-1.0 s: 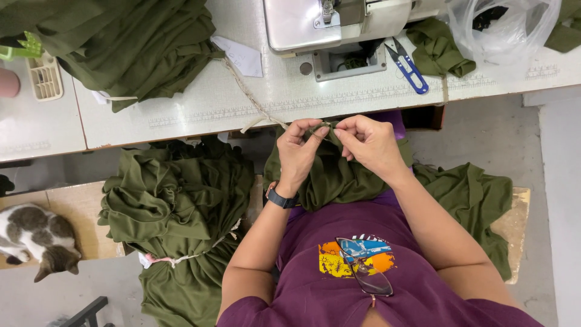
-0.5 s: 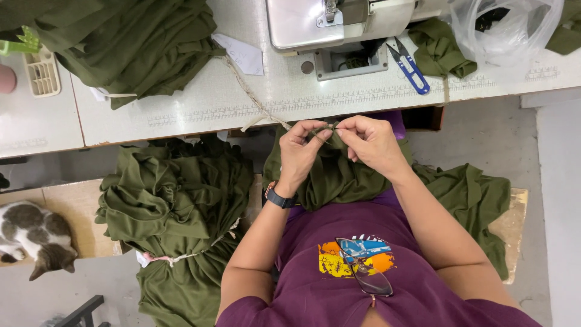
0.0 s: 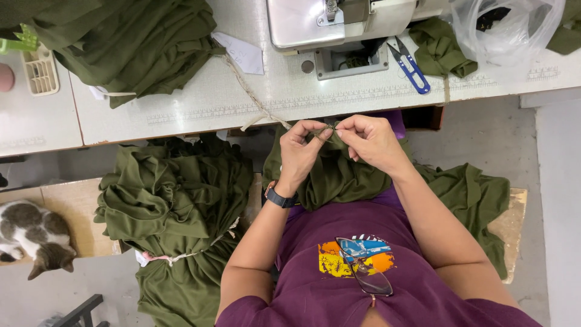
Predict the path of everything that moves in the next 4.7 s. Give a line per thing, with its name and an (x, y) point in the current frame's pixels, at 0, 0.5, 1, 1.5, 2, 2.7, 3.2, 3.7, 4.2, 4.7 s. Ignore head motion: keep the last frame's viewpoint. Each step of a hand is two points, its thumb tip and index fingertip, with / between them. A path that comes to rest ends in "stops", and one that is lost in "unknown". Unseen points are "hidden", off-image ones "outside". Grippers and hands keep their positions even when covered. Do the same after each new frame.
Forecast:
left hand: (331, 129)/(324, 123) (325, 126)/(316, 117) (323, 127)/(316, 120) (323, 126)/(318, 119) (331, 133)/(331, 127) (326, 129)/(325, 125) (328, 130)/(326, 124) (327, 132)/(323, 120) (328, 131)/(323, 115) (314, 115)/(320, 116)
right hand: (341, 133)/(337, 134) (339, 132)/(338, 132) (336, 133)/(337, 133) (336, 133)/(336, 126) (337, 133)/(337, 129) (336, 133)/(335, 128) (336, 132)/(335, 130) (334, 131)/(332, 130) (338, 132)/(337, 132) (340, 121)/(338, 121)

